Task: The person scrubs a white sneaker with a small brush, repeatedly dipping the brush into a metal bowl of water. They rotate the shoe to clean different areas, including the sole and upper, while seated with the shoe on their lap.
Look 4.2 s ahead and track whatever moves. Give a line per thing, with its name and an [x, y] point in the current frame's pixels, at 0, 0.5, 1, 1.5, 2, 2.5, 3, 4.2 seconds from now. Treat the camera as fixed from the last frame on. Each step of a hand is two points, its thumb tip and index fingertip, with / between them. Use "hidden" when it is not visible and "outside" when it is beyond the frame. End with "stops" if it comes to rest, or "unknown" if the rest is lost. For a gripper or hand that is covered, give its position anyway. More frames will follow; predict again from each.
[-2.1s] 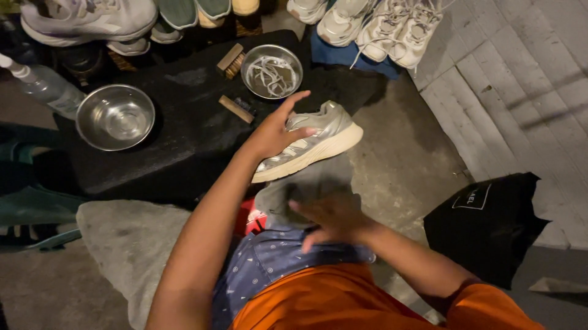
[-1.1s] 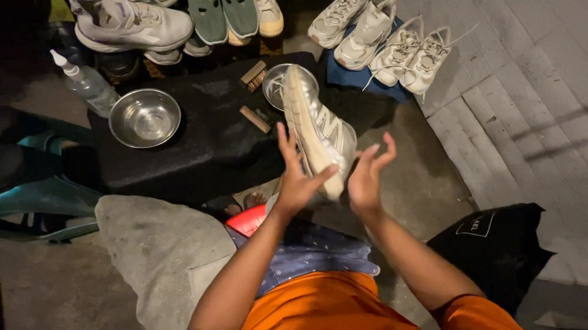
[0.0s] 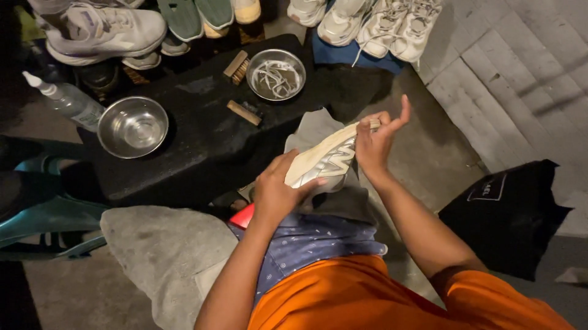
white and silver sneaker: [329, 159] [321, 162] [307, 154] [295, 157] [304, 151] [304, 148] [305, 145] [306, 150]
dark-bristled wooden brush: [245, 112] [245, 112] [245, 112] [262, 91] [277, 70] [282, 74] [276, 60] [273, 68]
left hand: [323, 184]/[297, 151] [313, 186]/[297, 151] [290, 165]/[261, 128] [290, 169]/[223, 131] [292, 169]/[238, 127] [291, 170]/[244, 128] [291, 168]/[245, 126] [293, 172]/[252, 130]
right hand: [363, 120]/[404, 99] [363, 116]/[386, 98] [267, 119]/[251, 67] [260, 123]/[211, 117] [284, 90]/[262, 45] [294, 89]/[261, 57] [290, 77]/[255, 42] [271, 81]/[259, 58]

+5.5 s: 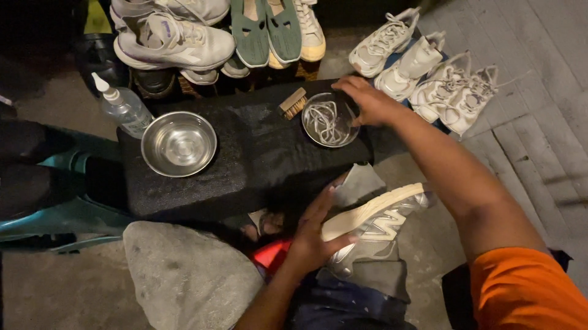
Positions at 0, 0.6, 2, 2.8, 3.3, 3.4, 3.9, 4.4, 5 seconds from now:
white and silver sneaker: [373, 225] [373, 227] [372, 230] [383, 245] [378, 246] [380, 241] [389, 236] [383, 244] [385, 249]
dark-bristled wooden brush: [349, 104] [355, 98] [355, 98] [399, 233] [399, 229] [392, 234] [384, 245] [380, 240] [411, 220]
left hand: [355, 240]/[333, 190] [355, 246]/[332, 191] [352, 240]/[333, 194] [371, 259]/[370, 228] [362, 253]/[364, 229] [359, 253]/[364, 229] [355, 252]/[365, 228] [352, 251]/[363, 233] [359, 245]/[373, 233]
right hand: [355, 129]/[334, 88] [353, 116]/[348, 88] [347, 112]/[350, 85] [378, 250]/[406, 207] [376, 242]/[401, 208] [371, 252]/[390, 216] [367, 255]/[396, 209] [363, 258]/[373, 218] [377, 241]/[398, 207]

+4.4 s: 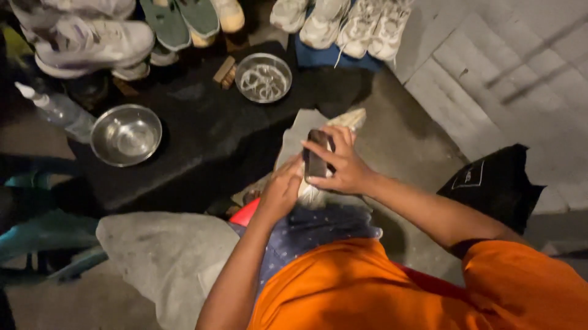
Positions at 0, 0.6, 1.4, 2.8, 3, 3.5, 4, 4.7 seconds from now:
white and silver sneaker: [323, 158] [323, 160] [315, 163] [313, 162] [314, 164] [317, 144] [321, 149] [330, 153]
dark-bristled wooden brush: [318, 154] [337, 128] [324, 136] [327, 137] [320, 150] [336, 110] [342, 119] [343, 120]
left hand: [298, 171]/[305, 155] [300, 162]/[310, 150] [300, 158]/[310, 150] [295, 162]/[302, 153] [298, 167]/[302, 157] [298, 145]/[303, 134] [307, 150]/[311, 139] [313, 153]/[316, 141]
right hand: [309, 175]/[306, 136] [317, 156]/[323, 120] [315, 155]/[320, 119] [311, 163]/[312, 126] [311, 162]/[311, 126] [317, 121]/[326, 85] [339, 126]/[345, 99] [328, 145]/[335, 105]

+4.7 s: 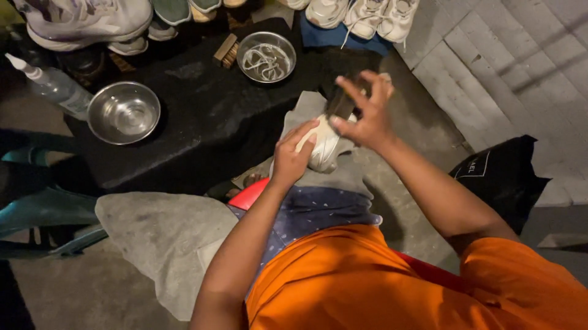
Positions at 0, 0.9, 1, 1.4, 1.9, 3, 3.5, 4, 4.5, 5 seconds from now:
white and silver sneaker: [331, 136] [323, 139] [325, 135] [325, 134] [325, 137] [333, 117] [340, 106] [345, 107] [333, 126] [318, 144]
dark-bristled wooden brush: [345, 101] [332, 113] [351, 97] [326, 118] [340, 100] [332, 96] [349, 78] [354, 78] [321, 119] [333, 103]
small grey cloth: [338, 176] [338, 176] [338, 176] [338, 176] [338, 176] [338, 176] [321, 153] [317, 163] [324, 192] [324, 192]
left hand: [313, 135]/[317, 123] [310, 135]/[313, 119] [308, 137]/[312, 121] [304, 133]/[312, 117] [309, 130]/[312, 115] [310, 108]/[289, 91] [338, 167]/[314, 146] [334, 198]/[323, 185] [304, 122]/[296, 113] [305, 141]/[307, 120]
right hand: [329, 127]/[337, 85] [323, 126]/[328, 93] [330, 121]/[337, 87] [318, 132]/[324, 99] [327, 111]/[337, 77] [329, 109]/[332, 80] [347, 85]/[351, 60] [349, 87]/[356, 59] [316, 145]/[329, 92] [326, 120]/[332, 74]

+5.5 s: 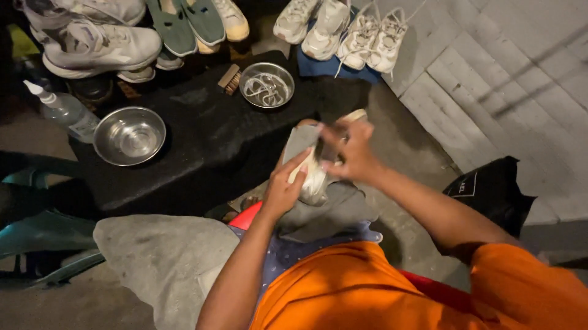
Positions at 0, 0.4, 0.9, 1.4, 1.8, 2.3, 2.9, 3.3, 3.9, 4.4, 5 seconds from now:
dark-bristled wooden brush: [329, 144] [338, 130] [355, 124] [347, 134] [335, 154] [331, 141] [329, 153] [335, 139] [326, 152] [344, 138] [341, 145]
left hand: [305, 167]/[311, 148] [310, 167]/[315, 149] [310, 170]/[321, 158] [314, 170]/[323, 159] [313, 169]/[318, 153] [311, 166]/[317, 150] [306, 167]/[310, 147] [310, 170]/[313, 149] [303, 163]/[309, 141] [312, 166]/[318, 148] [310, 166]/[315, 145]
right hand: [319, 169]/[319, 129] [325, 152]/[331, 115] [331, 150]/[339, 110] [332, 162]/[336, 124] [328, 170]/[329, 136] [323, 154]/[328, 121] [321, 171]/[324, 139] [326, 158]/[329, 129] [320, 168]/[323, 137] [331, 150]/[338, 120] [331, 150]/[337, 119]

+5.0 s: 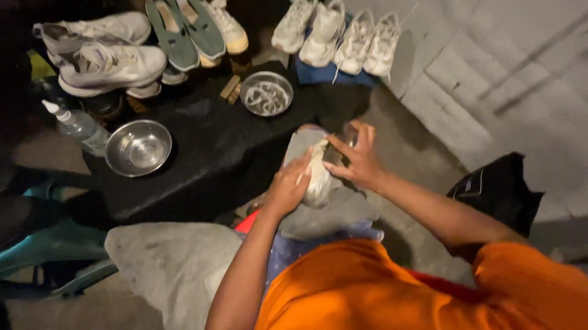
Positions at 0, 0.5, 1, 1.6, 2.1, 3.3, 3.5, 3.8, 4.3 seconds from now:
white and silver sneaker: [323, 167] [329, 158] [328, 157] [325, 163] [323, 164] [313, 150] stops
dark-bristled wooden brush: [339, 148] [357, 109] [355, 113] [326, 132] [322, 144] [272, 88] [273, 89] [273, 75] [269, 69]
left hand: [309, 168]/[313, 148] [303, 166]/[309, 146] [307, 169]/[313, 157] [308, 168]/[305, 155] [319, 177]/[306, 153] [305, 167]/[289, 140] [305, 167]/[285, 138] [300, 165]/[282, 138] [302, 168]/[288, 140]
right hand: [331, 153]/[334, 123] [354, 110]/[354, 94] [364, 105]/[354, 92] [320, 157]/[319, 127] [314, 162]/[313, 133] [289, 100]/[257, 74] [287, 104]/[259, 75] [282, 92]/[261, 60] [268, 69]/[269, 60]

